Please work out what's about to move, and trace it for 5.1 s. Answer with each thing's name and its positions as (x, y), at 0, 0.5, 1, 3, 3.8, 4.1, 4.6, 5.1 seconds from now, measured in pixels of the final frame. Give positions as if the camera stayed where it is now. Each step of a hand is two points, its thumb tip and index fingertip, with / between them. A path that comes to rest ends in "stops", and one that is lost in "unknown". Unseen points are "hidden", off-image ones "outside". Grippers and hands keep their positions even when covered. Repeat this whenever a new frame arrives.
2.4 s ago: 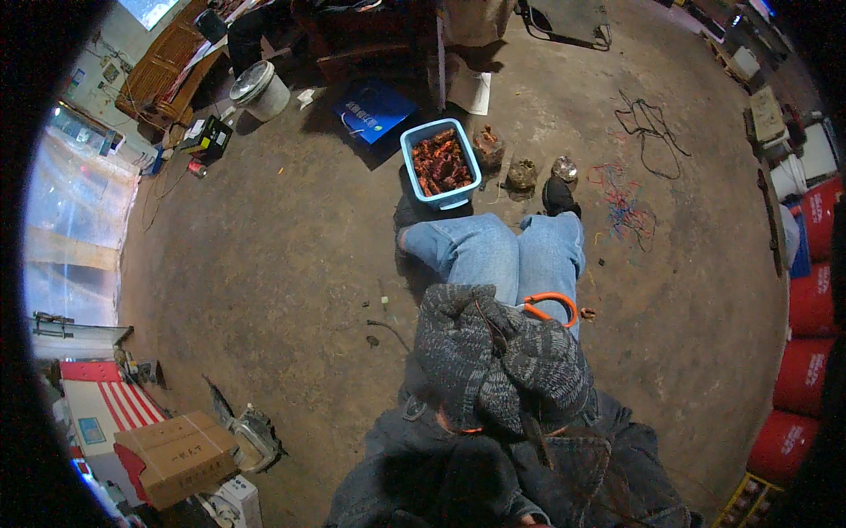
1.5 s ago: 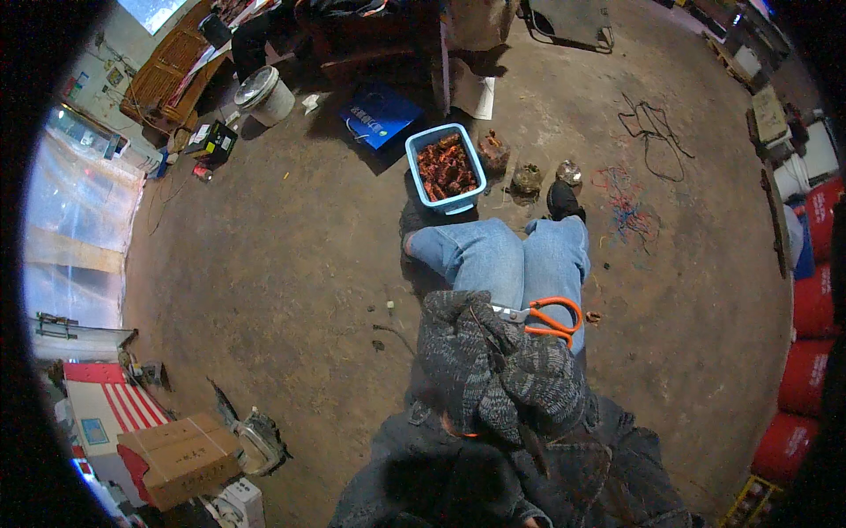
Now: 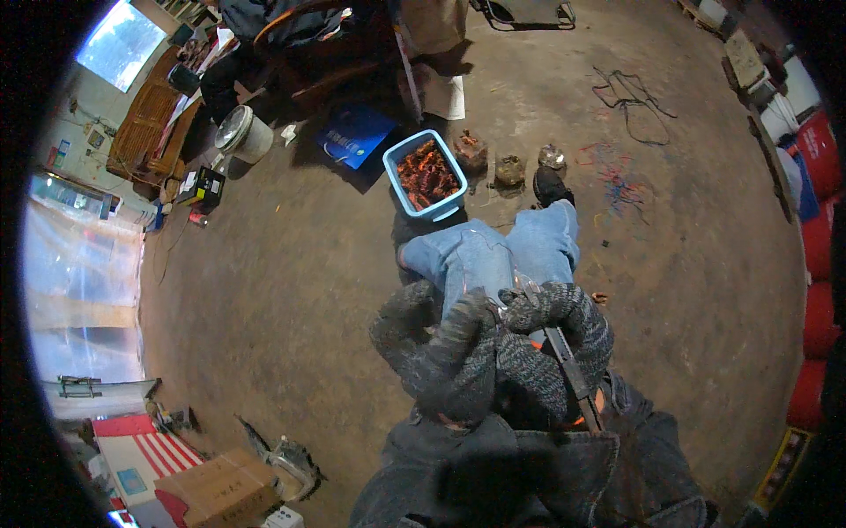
metal utility knife: (566, 360) (540, 375) (532, 354) (564, 424) (555, 428) (559, 424) (546, 431) (517, 438)
thin copper wire with black insulation: (494, 306) (495, 308) (487, 319) (480, 308) (497, 330) (501, 332) (498, 329) (482, 336)
left hand: (485, 305)/(461, 285) (491, 330)/(473, 303) (465, 319)/(459, 308) (486, 341)/(477, 316) (483, 329)/(481, 311) (490, 319)/(488, 313) (483, 322)/(490, 308) (468, 324)/(467, 303)
right hand: (520, 337)/(521, 313) (493, 356)/(498, 328) (483, 330)/(494, 303) (510, 368)/(486, 337) (511, 371)/(497, 355) (506, 372)/(492, 353) (506, 376)/(490, 353) (496, 356)/(460, 319)

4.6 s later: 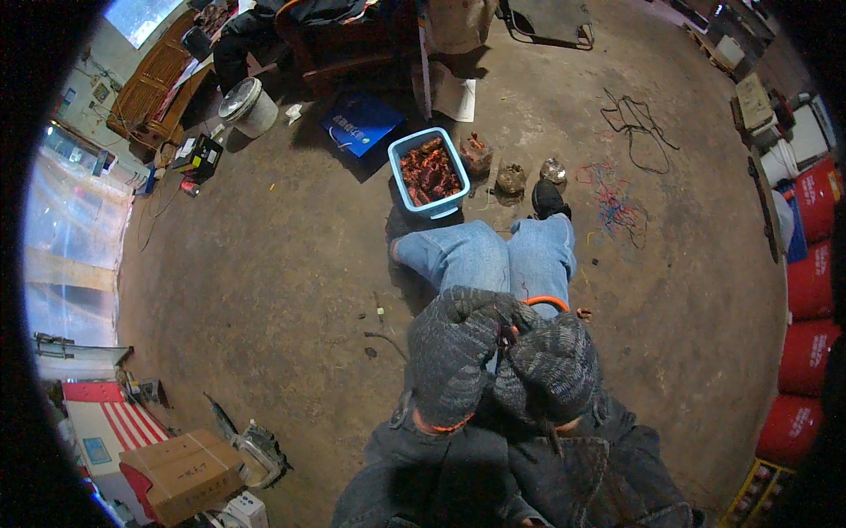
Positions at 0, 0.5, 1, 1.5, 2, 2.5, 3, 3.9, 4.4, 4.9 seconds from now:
metal utility knife: (550, 430) (531, 433) (530, 435) (530, 437) (542, 416) (541, 373) (568, 361) (556, 379) (541, 379) (602, 342)
thin copper wire with black insulation: (509, 327) (494, 333) (493, 333) (492, 334) (488, 325) (477, 318) (489, 307) (498, 318) (480, 328) (474, 322)
left hand: (493, 319)/(501, 306) (476, 321)/(477, 299) (476, 322)/(483, 304) (474, 330)/(478, 299) (468, 309)/(469, 286) (471, 310)/(463, 293) (480, 303)/(470, 286) (471, 318)/(469, 307) (456, 309)/(451, 294) (445, 307)/(443, 304)
right hand: (511, 375)/(501, 350) (516, 351)/(481, 312) (488, 369)/(480, 337) (488, 370)/(478, 324) (498, 343)/(495, 315) (494, 344)/(504, 324) (510, 339)/(529, 320) (531, 351)/(524, 322) (500, 351)/(496, 319) (633, 335)/(572, 318)

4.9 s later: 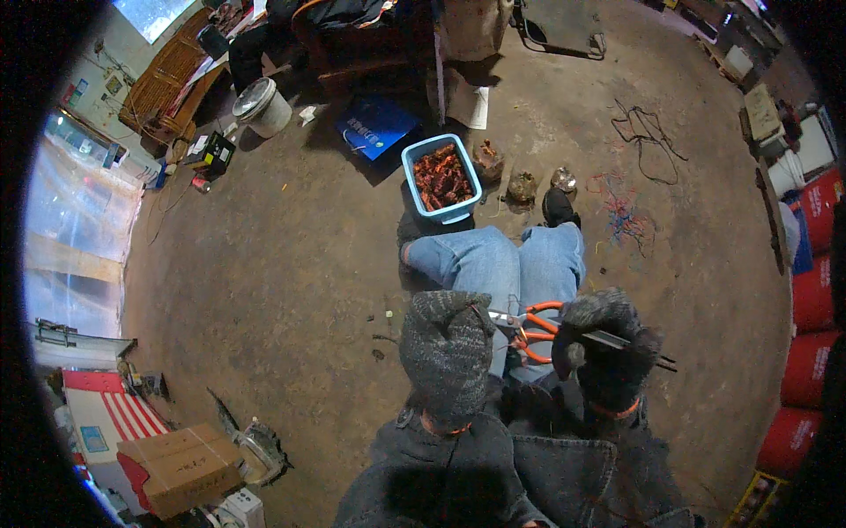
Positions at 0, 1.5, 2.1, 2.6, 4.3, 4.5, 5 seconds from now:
metal utility knife: (612, 342) (588, 413) (577, 414) (577, 415) (530, 432) (529, 432) (517, 445)
thin copper wire with black insulation: (489, 321) (508, 322) (513, 323) (513, 335) (487, 334) (484, 336) (472, 343)
left hand: (460, 307)/(459, 304) (491, 333)/(485, 314) (492, 322)/(491, 309) (496, 317)/(495, 314) (470, 314)/(471, 302) (466, 318)/(467, 304) (444, 313)/(444, 301)
right hand: (642, 335)/(583, 319) (509, 363)/(491, 335) (515, 366)/(505, 346) (517, 364)/(514, 342) (492, 350)/(487, 315) (499, 363)/(483, 329) (468, 370)/(459, 348)

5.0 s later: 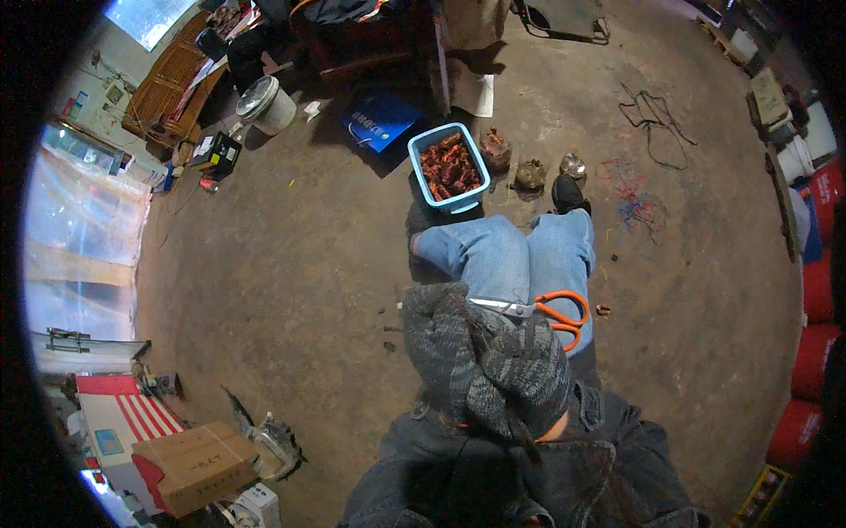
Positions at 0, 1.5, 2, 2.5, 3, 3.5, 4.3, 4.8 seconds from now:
metal utility knife: (525, 438) (577, 374) (555, 364) (552, 365) (620, 407) (599, 407) (594, 422) (581, 422)
thin copper wire with black insulation: (478, 335) (512, 311) (509, 315) (514, 322) (520, 322) (527, 320) (520, 325) (515, 331)
left hand: (449, 305)/(449, 293) (505, 320)/(478, 302) (494, 319)/(486, 293) (497, 325)/(495, 304) (503, 323)/(495, 304) unknown
right hand: (475, 362)/(466, 341) (513, 329)/(522, 288) (518, 328)/(527, 292) (507, 337)/(529, 295) (533, 339)/(546, 291) (526, 351)/(524, 306) (516, 374)/(492, 336) (516, 377)/(513, 323)

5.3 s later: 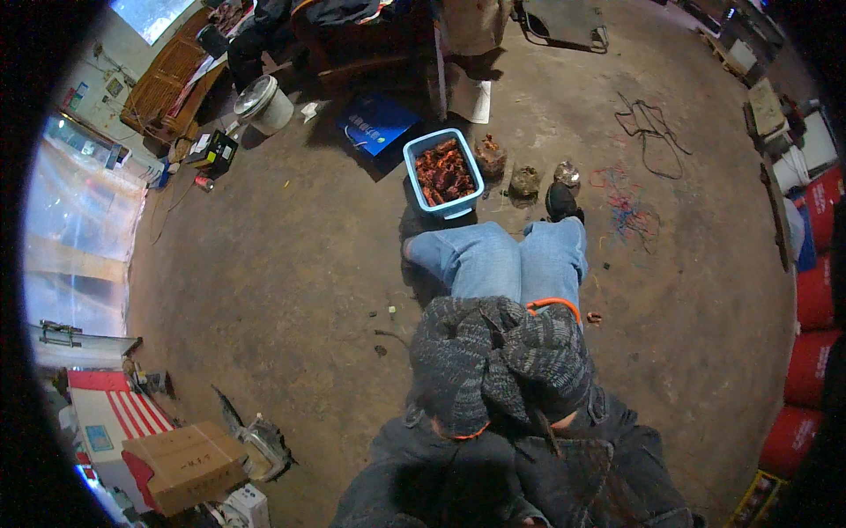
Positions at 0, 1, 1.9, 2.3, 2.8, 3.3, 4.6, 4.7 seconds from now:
metal utility knife: (546, 430) (535, 437) (524, 440) (526, 443) (525, 444) (535, 446) (681, 311) (681, 311)
thin copper wire with black insulation: (497, 338) (497, 343) (487, 337) (481, 334) (481, 332) (486, 350) (604, 274) (603, 274)
left hand: (490, 327)/(493, 310) (483, 329)/(485, 313) (484, 334)/(478, 313) (490, 341)/(482, 310) (495, 348)/(474, 317) (449, 320)/(464, 300) (580, 292)/(576, 269) (578, 294)/(573, 272)
right hand: (512, 372)/(483, 335) (493, 377)/(465, 320) (535, 360)/(486, 314) (503, 369)/(463, 325) (485, 380)/(478, 327) (479, 378)/(466, 335) (648, 269)/(646, 246) (649, 270)/(648, 246)

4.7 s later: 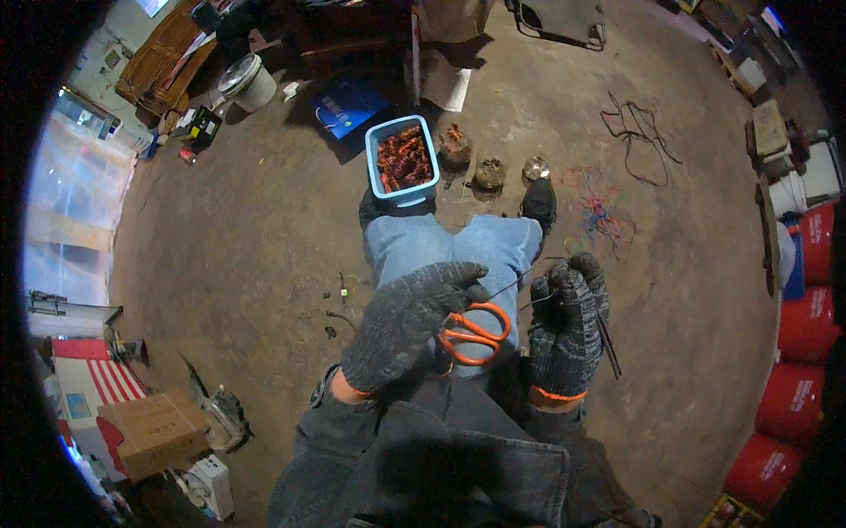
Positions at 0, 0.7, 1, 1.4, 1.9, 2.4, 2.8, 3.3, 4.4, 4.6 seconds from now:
metal utility knife: (605, 343) (620, 338) (624, 363) (533, 400) (498, 366) (485, 373) (506, 344) (500, 357) (487, 370) (488, 361)
thin copper wire with black insulation: (506, 288) (535, 286) (499, 290) (447, 258) (419, 269) (424, 275) (428, 268) (426, 269) (414, 251) (421, 264)
left hand: (464, 308)/(472, 281) (516, 318)/(526, 290) (469, 297)/(475, 290) (419, 308)/(418, 295) (408, 318)/(409, 306) (414, 324)/(418, 314) (414, 317)/(414, 307) (419, 327)/(416, 312) (409, 336)/(408, 306) (406, 334)/(408, 306)
right hand: (568, 290)/(575, 261) (574, 288)/(582, 260) (605, 304)/(607, 273) (526, 302)/(528, 266) (439, 331)/(444, 309) (443, 322)/(450, 299) (445, 324)/(452, 311) (439, 323)/(448, 305) (433, 334)/(441, 316) (430, 332)/(437, 312)

